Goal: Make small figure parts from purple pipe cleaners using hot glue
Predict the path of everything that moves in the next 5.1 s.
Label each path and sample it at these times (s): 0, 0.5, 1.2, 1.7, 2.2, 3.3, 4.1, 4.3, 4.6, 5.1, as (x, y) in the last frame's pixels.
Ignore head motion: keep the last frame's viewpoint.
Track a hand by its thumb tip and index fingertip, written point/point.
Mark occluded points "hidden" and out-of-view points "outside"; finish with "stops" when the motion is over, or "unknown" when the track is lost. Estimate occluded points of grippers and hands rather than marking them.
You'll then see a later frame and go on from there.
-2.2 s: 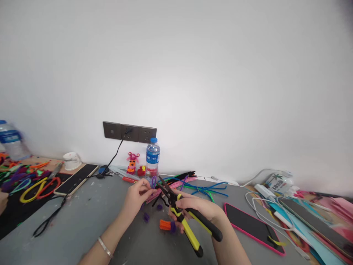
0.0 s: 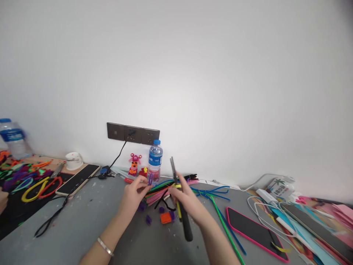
yellow and black pliers: (180, 197) (199, 203) (198, 196) stops
short purple pipe cleaner: (150, 180) (162, 191) (157, 193) (166, 187) (175, 183) (159, 190) (157, 193) (157, 193) (159, 193) (158, 196)
short purple pipe cleaner: hidden hidden hidden (152, 190) (144, 208) hidden hidden hidden hidden hidden
left hand: (151, 186)/(148, 185) (156, 192)/(159, 193) (156, 192)/(159, 194) (151, 189)/(155, 189) (147, 220)/(150, 216) (156, 193)/(157, 190) (156, 196)/(157, 193) (155, 195)/(157, 193) (155, 193)/(156, 195) (157, 197)/(157, 199)
right hand: (170, 187)/(174, 172) (192, 194)/(198, 182) (162, 191)/(159, 192) (170, 186)/(167, 186) (173, 181)/(168, 181) (160, 188)/(162, 190) (158, 191)/(159, 193) (159, 192)/(159, 193) (158, 193)/(159, 193) (159, 195)/(159, 198)

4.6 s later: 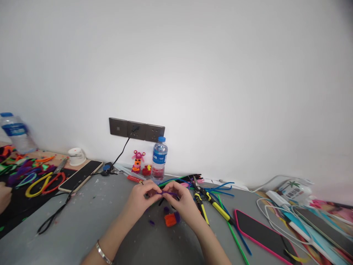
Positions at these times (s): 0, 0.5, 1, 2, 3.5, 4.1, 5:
short purple pipe cleaner: (164, 193) (163, 197) (165, 208) (168, 193) (167, 193) (167, 195) (165, 190)
left hand: (159, 193)/(161, 195) (162, 198)/(162, 199) (165, 209)/(163, 209) (165, 202)/(165, 204) (166, 196)/(165, 199) (164, 195)/(166, 197) (161, 188)/(162, 191)
right hand: (163, 193)/(164, 193) (165, 196)/(164, 198) (166, 206)/(166, 212) (170, 193)/(171, 194) (168, 192)/(170, 190) (166, 193)/(170, 194) (167, 191)/(166, 192)

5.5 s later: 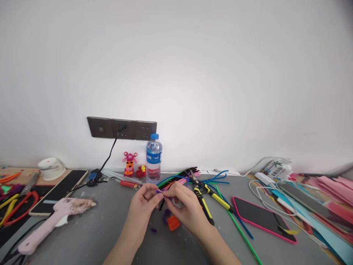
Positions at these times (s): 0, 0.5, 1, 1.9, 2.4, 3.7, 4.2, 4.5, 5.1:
short purple pipe cleaner: (161, 193) (159, 194) (163, 202) (163, 190) (165, 199) (164, 195) stops
left hand: (163, 192)/(157, 189) (163, 191)/(149, 196) (168, 205)/(148, 202) (165, 192)/(163, 199) (170, 204)/(160, 210) (164, 198)/(163, 197) (161, 196)/(162, 199) (161, 198)/(162, 201) (159, 195)/(163, 198)
right hand: (168, 197)/(164, 200) (167, 198)/(161, 200) (167, 203)/(170, 207) (167, 197)/(167, 204) (167, 202)/(169, 206) (165, 194)/(167, 195) (165, 192)/(165, 196) (165, 192)/(166, 197) (166, 196)/(167, 198)

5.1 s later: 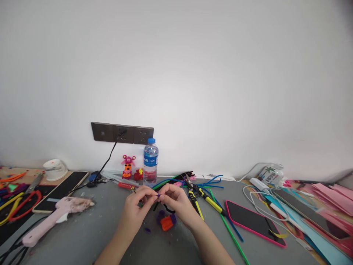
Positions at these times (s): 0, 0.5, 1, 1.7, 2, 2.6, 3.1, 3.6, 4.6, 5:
short purple pipe cleaner: (158, 196) (153, 192) (140, 184) (147, 187) (147, 187) (149, 185) (152, 188) (154, 192) (155, 196) (156, 199)
short purple pipe cleaner: hidden hidden hidden (159, 202) (159, 201) (163, 188) (160, 188) (160, 192) (158, 196) (158, 199)
left hand: (154, 195)/(157, 198) (152, 188)/(151, 193) (140, 180)/(136, 177) (149, 185)/(145, 184) (149, 186)/(147, 183) (150, 187)/(149, 185) (152, 188)/(152, 188) (154, 192)/(155, 190) (154, 191)/(154, 195) (157, 193)/(155, 198)
right hand: (159, 195)/(160, 198) (156, 199)/(157, 199) (156, 208)/(150, 211) (166, 201)/(159, 203) (166, 204)/(158, 204) (167, 190)/(163, 190) (164, 190)/(166, 196) (164, 196)/(166, 200) (159, 196)/(161, 199) (159, 198)/(159, 202)

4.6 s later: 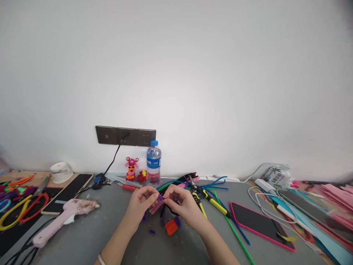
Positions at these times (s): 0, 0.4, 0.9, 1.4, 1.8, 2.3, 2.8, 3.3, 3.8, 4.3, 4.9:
short purple pipe cleaner: (159, 198) (161, 201) (162, 207) (161, 210) (161, 208) (162, 200) (165, 210) (165, 205) (165, 199) (165, 199) (163, 196)
short purple pipe cleaner: (162, 198) (162, 201) (163, 206) (163, 207) (166, 195) (163, 198) (170, 203) (171, 200) (170, 198) (170, 197) (167, 197)
left hand: (158, 193)/(158, 197) (161, 194)/(159, 199) (162, 199)/(161, 205) (164, 201)/(161, 208) (163, 200)/(162, 204) (163, 197)/(162, 205) (168, 215)/(161, 221) (167, 208)/(165, 212) (163, 201)/(164, 202) (162, 200)/(163, 201) (163, 196)/(163, 194)
right hand: (163, 198)/(165, 200) (163, 200)/(164, 203) (164, 205)/(165, 209) (164, 207)/(164, 213) (168, 194)/(169, 198) (166, 201)/(166, 203) (165, 210)/(167, 207) (167, 204)/(172, 201) (166, 199)/(173, 199) (167, 198)/(174, 198) (165, 196)/(169, 199)

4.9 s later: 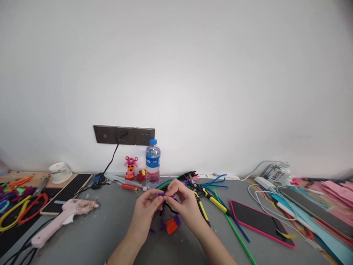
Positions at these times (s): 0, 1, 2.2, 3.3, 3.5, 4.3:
short purple pipe cleaner: (162, 195) (160, 197) (167, 204) (166, 201) (166, 202) (165, 199)
short purple pipe cleaner: (167, 196) (165, 202) (168, 203) (167, 201) (167, 202) (166, 199)
left hand: (163, 195)/(162, 193) (160, 196)/(147, 201) (171, 209)/(169, 205) (164, 204)/(167, 216) (165, 204)/(167, 210) (163, 201)/(167, 210)
right hand: (165, 195)/(169, 198) (162, 204)/(167, 206) (169, 200)/(171, 202) (168, 197)/(170, 202) (167, 197)/(171, 203) (168, 196)/(164, 197)

